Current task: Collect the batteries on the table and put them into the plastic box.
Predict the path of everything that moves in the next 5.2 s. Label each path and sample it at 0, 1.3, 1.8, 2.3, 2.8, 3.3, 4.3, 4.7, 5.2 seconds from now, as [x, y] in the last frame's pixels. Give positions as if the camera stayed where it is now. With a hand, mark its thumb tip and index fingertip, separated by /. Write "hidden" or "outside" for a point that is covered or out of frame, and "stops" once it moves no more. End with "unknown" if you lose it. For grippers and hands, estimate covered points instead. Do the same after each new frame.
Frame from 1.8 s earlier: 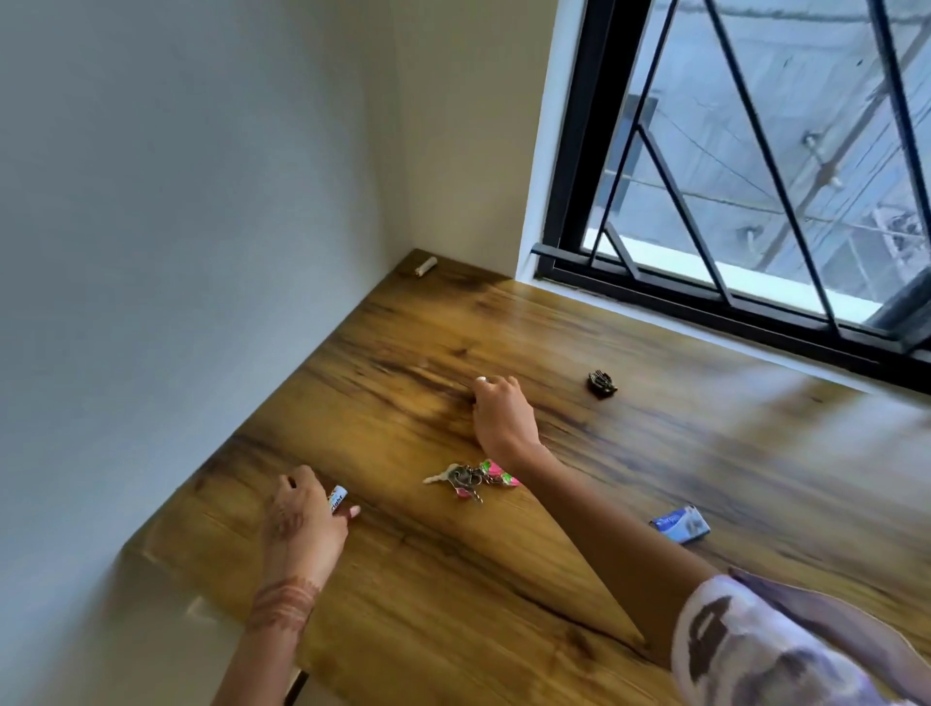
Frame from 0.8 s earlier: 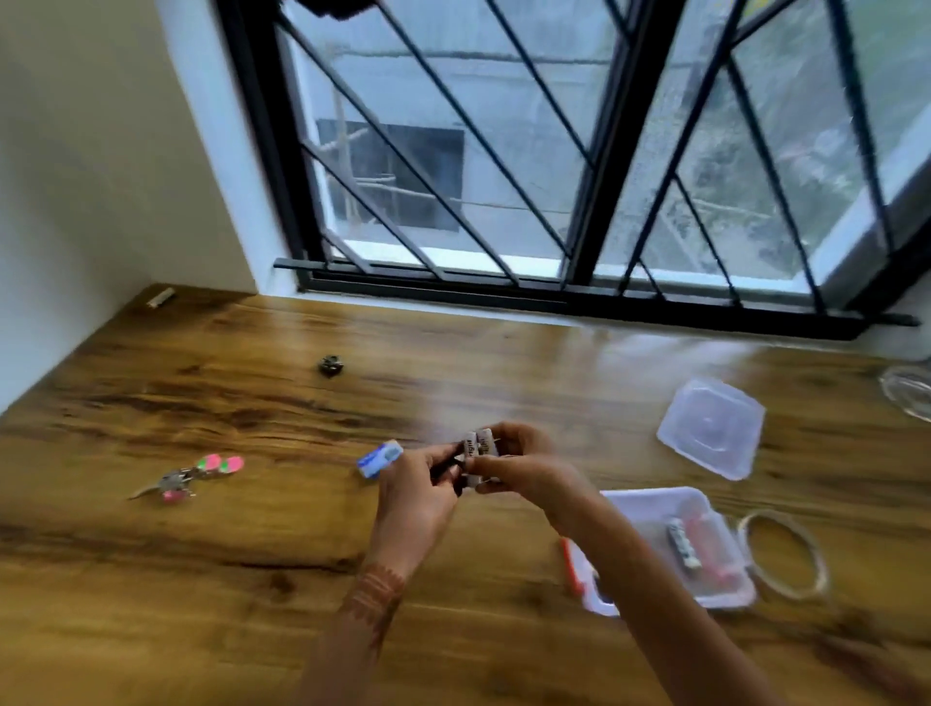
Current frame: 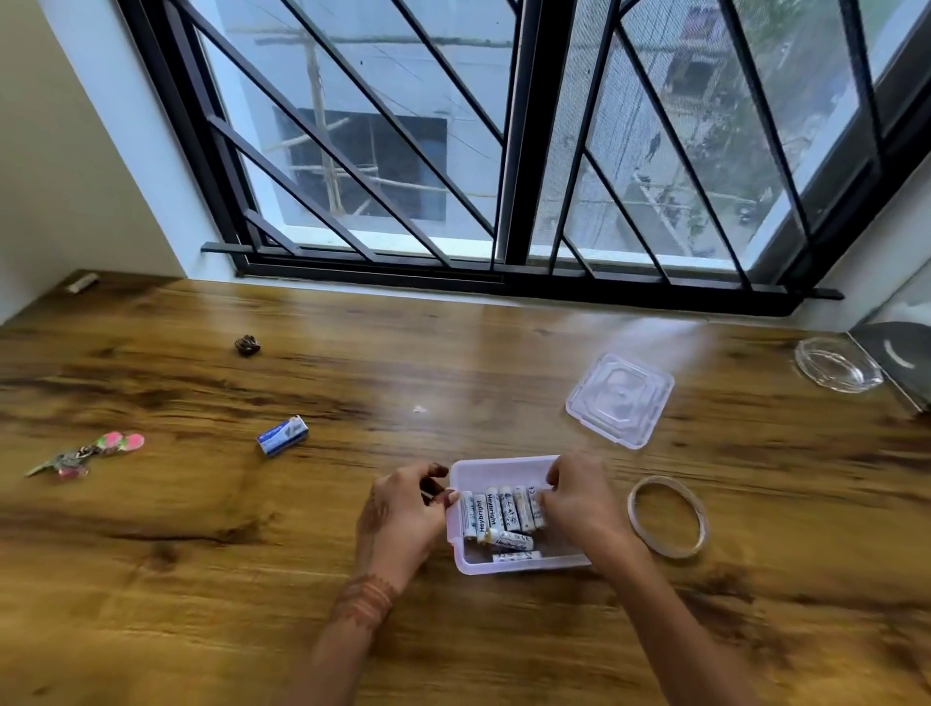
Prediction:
white AA battery: [83, 282] [83, 282] [122, 307] [171, 338] [236, 379] hidden hidden hidden hidden
clear plastic box with red latches: [515, 517] hidden hidden hidden [528, 512] [528, 512] [529, 516] [530, 518] [534, 529]
translucent plastic lid: [620, 399] [620, 399] [620, 399] [620, 399] [620, 399] [620, 399] [617, 394] [609, 382] [532, 509]
left hand: [453, 479]/[443, 454] [80, 364]/[53, 345] [82, 369]/[54, 337] [92, 377]/[66, 355] [204, 403]/[190, 384] [440, 483]/[425, 461] [466, 502]/[447, 484] [466, 504]/[447, 487] [478, 496]/[461, 495]
right hand: [549, 485]/[548, 486] [95, 306]/[91, 291] [79, 290]/[82, 294] [100, 326]/[103, 327] [227, 367]/[225, 371] [484, 452]/[495, 449] [593, 425]/[606, 417] [661, 385]/[638, 390] [616, 471]/[593, 478]

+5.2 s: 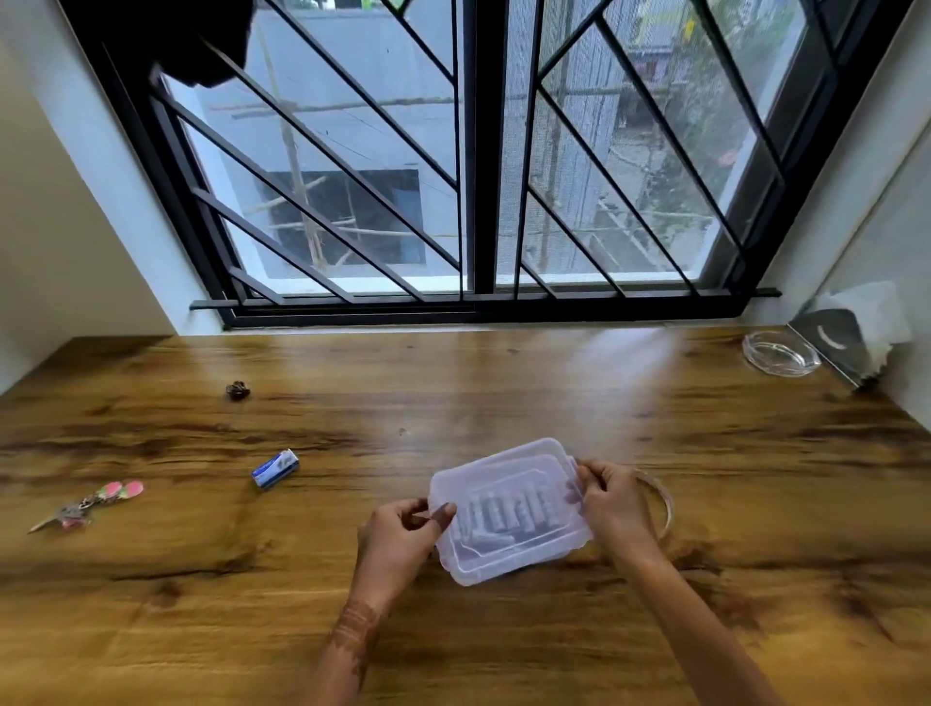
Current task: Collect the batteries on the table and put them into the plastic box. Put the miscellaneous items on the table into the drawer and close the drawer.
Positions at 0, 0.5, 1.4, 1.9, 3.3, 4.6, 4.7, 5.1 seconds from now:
clear plastic box with red latches: [511, 524] [509, 525] [509, 524] [502, 524] [809, 418] [929, 430] [929, 432] [906, 429]
translucent plastic lid: [509, 508] [507, 510] [508, 509] [503, 509] [819, 405] outside outside outside
left hand: [455, 497]/[443, 501] [450, 494]/[435, 532] [450, 505]/[437, 501] [445, 503]/[441, 493] [768, 384]/[759, 363] [871, 386]/[866, 364] [854, 383]/[856, 366] [733, 389]/[751, 379]
right hand: [579, 463]/[561, 472] [560, 475]/[565, 479] [552, 484]/[576, 477] [564, 489]/[562, 460] [904, 425]/[889, 427] outside outside [890, 407]/[915, 405]

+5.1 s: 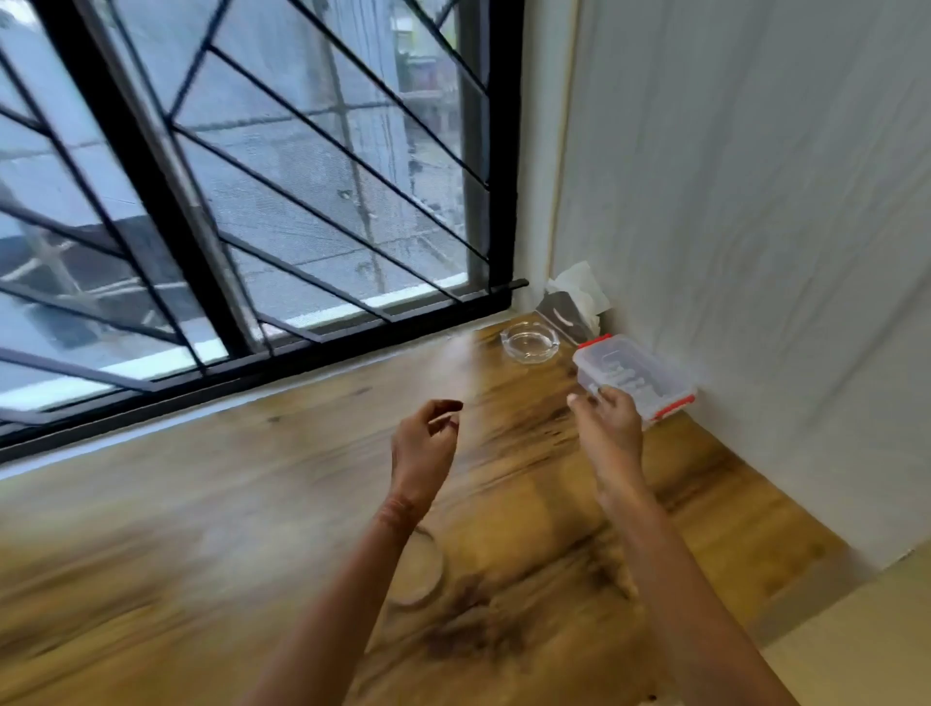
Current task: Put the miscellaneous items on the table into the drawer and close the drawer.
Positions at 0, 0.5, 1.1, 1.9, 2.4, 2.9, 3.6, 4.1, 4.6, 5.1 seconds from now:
left hand: [452, 415]/[466, 400] outside outside outside outside outside unknown
right hand: [572, 393]/[595, 381] outside outside outside outside outside unknown

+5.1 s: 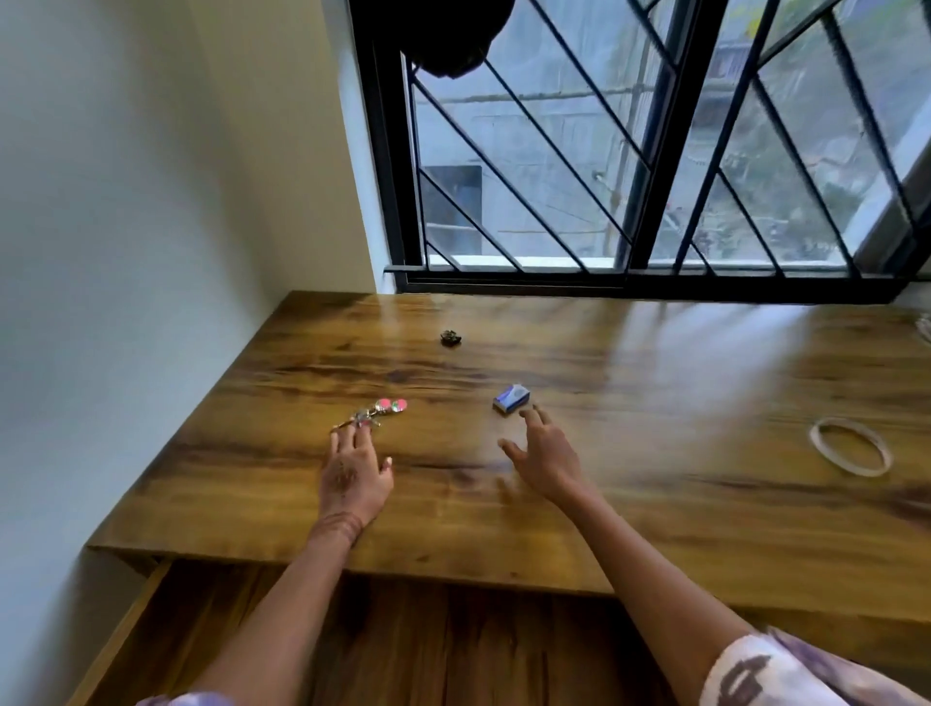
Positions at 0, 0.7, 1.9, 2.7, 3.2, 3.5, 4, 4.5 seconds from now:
keys with pink charms: [371, 413] [378, 412] outside outside stops
small blue and white pack: [511, 399] [512, 404] outside outside stops
thin roll of clear tape: [850, 447] [850, 447] [850, 447] [850, 447] [850, 447] [842, 442] [631, 361] [581, 367]
left hand: [386, 457]/[361, 421] [372, 421]/[368, 417] outside [527, 620]/[522, 608] [625, 427]/[615, 424] [609, 418]/[597, 410] [484, 355]/[464, 336] [459, 349]/[453, 341]
right hand: [503, 436]/[522, 410] [500, 407]/[512, 386] outside [599, 658]/[604, 617] [802, 459]/[827, 441] [835, 462]/[829, 451] [626, 391]/[624, 378] [588, 400]/[579, 386]

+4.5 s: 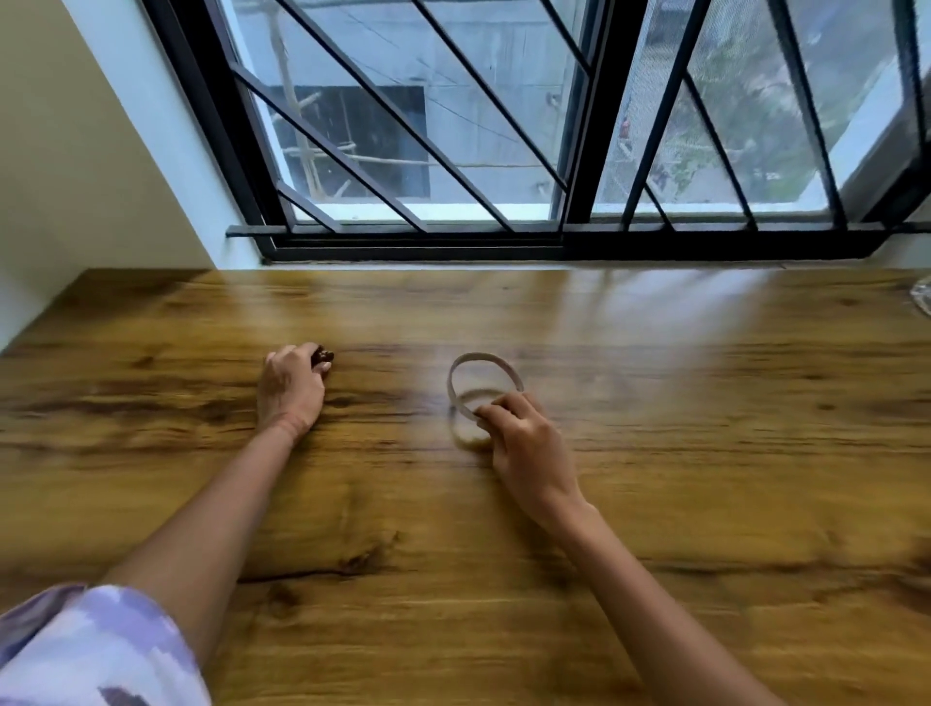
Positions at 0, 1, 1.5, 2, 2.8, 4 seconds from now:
thin roll of clear tape: [484, 387] outside outside outside outside hidden
small black hair clip: [321, 357] outside outside outside outside hidden
wooden desk drawer: [396, 704] [396, 704] [396, 704] [396, 704] outside outside
left hand: [317, 359]/[312, 345] outside outside outside outside outside
right hand: [494, 437]/[480, 419] outside outside outside outside outside

